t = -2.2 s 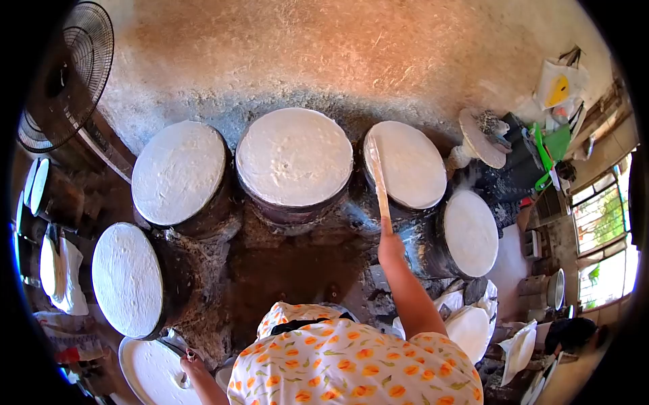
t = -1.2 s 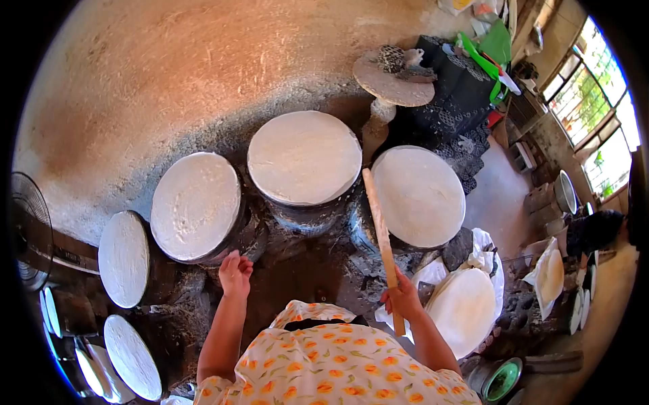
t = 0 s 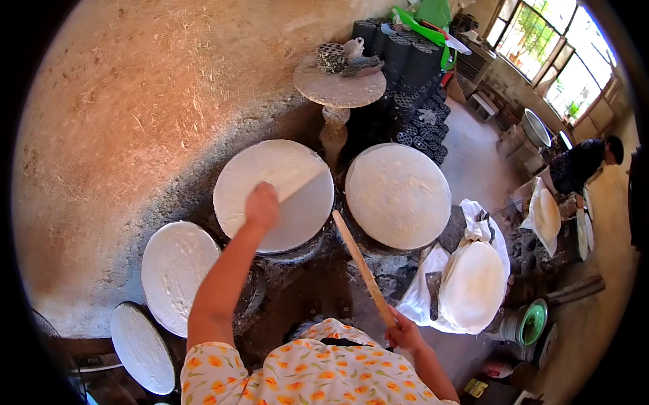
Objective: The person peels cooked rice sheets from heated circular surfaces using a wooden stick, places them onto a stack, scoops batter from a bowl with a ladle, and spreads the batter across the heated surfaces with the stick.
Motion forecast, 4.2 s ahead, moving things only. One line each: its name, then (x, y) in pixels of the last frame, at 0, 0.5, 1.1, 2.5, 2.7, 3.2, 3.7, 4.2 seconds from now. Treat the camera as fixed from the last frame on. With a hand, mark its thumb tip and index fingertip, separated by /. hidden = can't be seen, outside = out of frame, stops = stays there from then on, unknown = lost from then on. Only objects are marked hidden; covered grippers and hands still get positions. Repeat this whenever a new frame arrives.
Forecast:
long flat wooden stick: (365, 271) (400, 274) (479, 352) (435, 232) (418, 261) (244, 335) (184, 386) (198, 389)
round white rice sheet: (269, 180) (267, 139) (497, 285) (478, 285) stops
left hand: (270, 194)/(270, 196) (290, 172)/(289, 167) (490, 253)/(490, 250) (302, 363)/(303, 361) (294, 380)/(296, 377) outside outside outside
right hand: (390, 330)/(388, 307) (410, 333)/(414, 310) (455, 375)/(470, 365) (453, 279)/(447, 262) (442, 307)/(436, 292) (294, 350)/(272, 342) (222, 387)/(203, 386) (247, 391)/(227, 391)

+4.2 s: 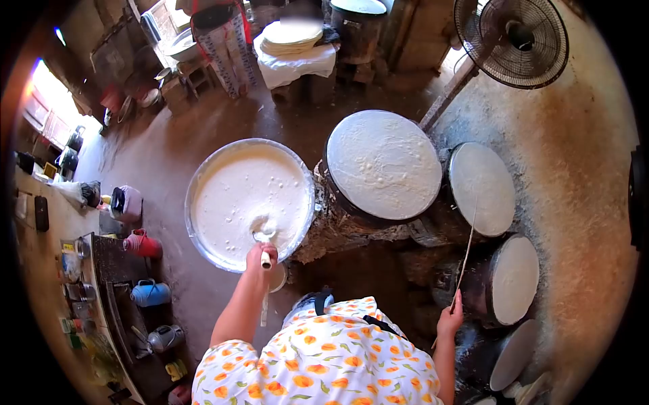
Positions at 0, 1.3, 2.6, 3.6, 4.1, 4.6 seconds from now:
long flat wooden stick: (467, 255) (436, 235) (525, 326) (494, 388) (502, 383) (504, 380)
metal ladle with wooden handle: (265, 246) (231, 275) (559, 325) (556, 366) (567, 357) (563, 349)
left hand: (264, 240)/(262, 243) (230, 269)/(234, 268) (534, 321)/(532, 324) (543, 352)/(547, 354) (552, 350)/(549, 353) (549, 340)/(545, 345)
right hand: (450, 309)/(458, 290) (438, 294)/(440, 278) (485, 373)/(500, 365) (460, 399)/(472, 399) (479, 390)/(490, 389) (482, 387)/(491, 386)

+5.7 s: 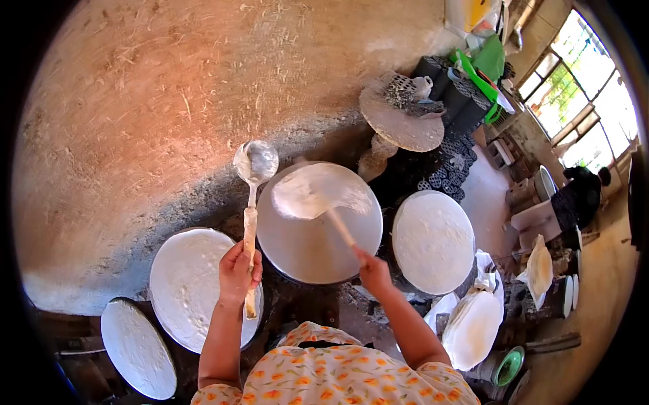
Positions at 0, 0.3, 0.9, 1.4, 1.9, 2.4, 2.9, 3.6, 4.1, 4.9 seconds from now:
long flat wooden stick: (335, 218) (309, 224) (331, 225) (321, 236) (327, 263) (346, 278) (354, 289) (372, 280) (376, 256) (357, 247)
metal ladle with wooden handle: (250, 225) (241, 231) (248, 246) (258, 266) (271, 286) (261, 304) (231, 324) (254, 318) (274, 306) (263, 317)
left hand: (247, 248)/(258, 253) (242, 256)/(252, 265) (250, 272)/(261, 277) (261, 294)/(273, 292) (276, 311)/(288, 313) (268, 335)/(281, 318) (235, 348)/(245, 343) (253, 341)/(258, 350) (272, 332)/(279, 341) (267, 347)/(273, 336)
right hand: (361, 268)/(353, 249) (354, 271)/(340, 253) (372, 263)/(358, 248) (376, 262)/(360, 249) (393, 275)/(375, 268) (401, 304)/(388, 295) (370, 337)/(367, 326) (379, 335)/(375, 319) (388, 308)/(384, 293) (378, 294)/(373, 274)

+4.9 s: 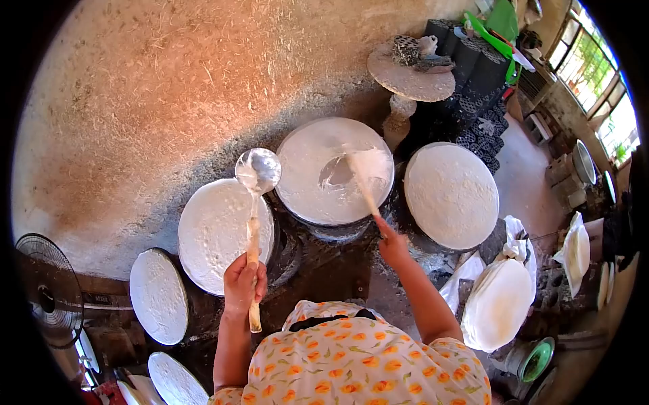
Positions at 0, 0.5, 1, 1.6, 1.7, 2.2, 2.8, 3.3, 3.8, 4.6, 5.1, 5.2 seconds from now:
long flat wooden stick: (365, 190) (354, 204) (381, 185) (363, 217) (337, 235) (351, 169) (329, 179) (323, 220) (294, 215) (194, 304) (232, 301) (251, 281)
metal ladle with wooden handle: (253, 233) (264, 233) (267, 234) (290, 228) (296, 241) (299, 183) (271, 192) (242, 203) (120, 349) outside outside outside
left hand: (253, 263)/(261, 254) (262, 260)/(271, 252) (270, 256)/(272, 262) (295, 240)/(296, 245) (298, 250)/(303, 255) (303, 194)/(306, 198) (279, 206)/(286, 207) (246, 218)/(262, 212) (141, 376)/(138, 353) outside outside (243, 399)/(245, 398)
right hand: (387, 242)/(382, 220) (386, 254)/(377, 230) (387, 234)/(381, 213) (385, 271)/(379, 248) (363, 282)/(354, 258) (375, 224)/(372, 198) (369, 241)/(358, 214) (373, 267)/(357, 249) (349, 253)/(331, 237) (238, 317)/(216, 312) (279, 327)/(257, 311) (296, 312)/(275, 294)

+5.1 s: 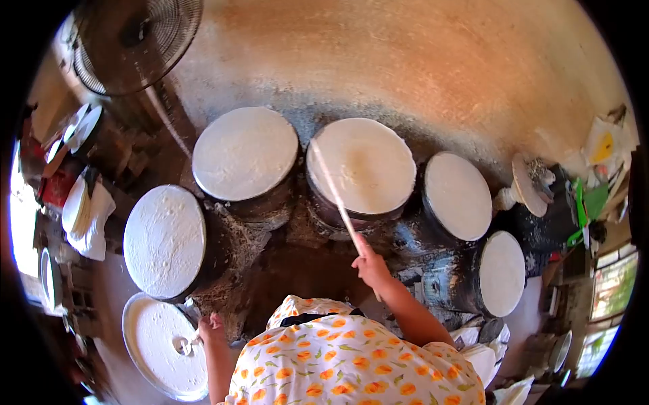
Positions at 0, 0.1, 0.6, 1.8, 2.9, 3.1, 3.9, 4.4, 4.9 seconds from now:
long flat wooden stick: (343, 213) (376, 212) (382, 197) (418, 262) (447, 367) (431, 404) outside (454, 293) (215, 270)
round white rice sheet: (361, 166) (361, 166) (361, 166) (362, 166) (456, 306) (498, 349) (467, 369) stops
left hand: (204, 315)/(207, 316) (217, 301)/(220, 301) (286, 262)/(288, 262) (313, 156)/(307, 154) (503, 291)/(504, 292) (519, 363)/(521, 362) (436, 382)/(434, 380) (312, 332)/(308, 325) (210, 339)/(225, 338)
right hand: (360, 262)/(359, 236) (384, 261)/(386, 235) (400, 248)/(395, 226) (404, 331)/(411, 310) (405, 400)/(422, 392) outside outside (435, 346)/(443, 329) (283, 302)/(260, 294)

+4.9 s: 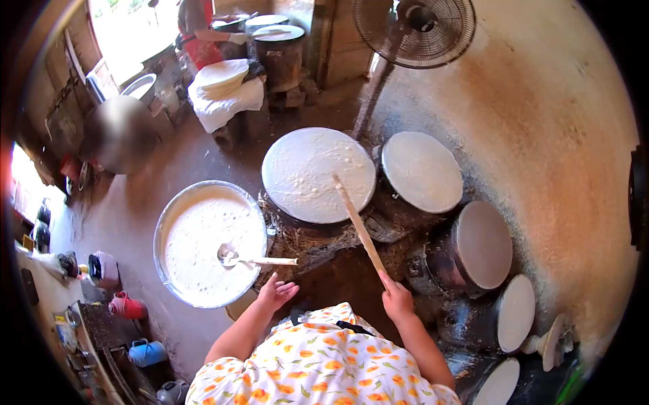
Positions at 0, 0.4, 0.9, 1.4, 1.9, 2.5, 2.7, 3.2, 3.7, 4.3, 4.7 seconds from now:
long flat wooden stick: (361, 231) (342, 195) (347, 194) (341, 214) (352, 222) (327, 212) (323, 228) (484, 240) (498, 292) (497, 286) (505, 252)
metal ladle with wooden handle: (258, 260) (250, 259) (232, 283) (192, 250) (141, 259) (183, 268) (222, 235) (496, 217) (507, 256) (534, 211) (515, 211)
left hand: (275, 274)/(283, 283) (255, 255)/(261, 255) (229, 274)/(229, 276) (194, 256)/(197, 254) (153, 277)/(158, 276) (189, 278)/(191, 279) (225, 252)/(227, 254) (473, 232)/(473, 236) (492, 260)/(493, 260) (519, 216)/(521, 213) (500, 217)/(501, 220)
right hand: (389, 293)/(383, 274) (362, 244)/(355, 223) (374, 244)/(362, 224) (376, 269)/(365, 251) (371, 271)/(369, 265) (370, 270)/(359, 250) (374, 288)/(362, 270) (472, 305)/(484, 286) (475, 338)/(488, 324) (471, 330)/(484, 317) (488, 286)/(497, 273)

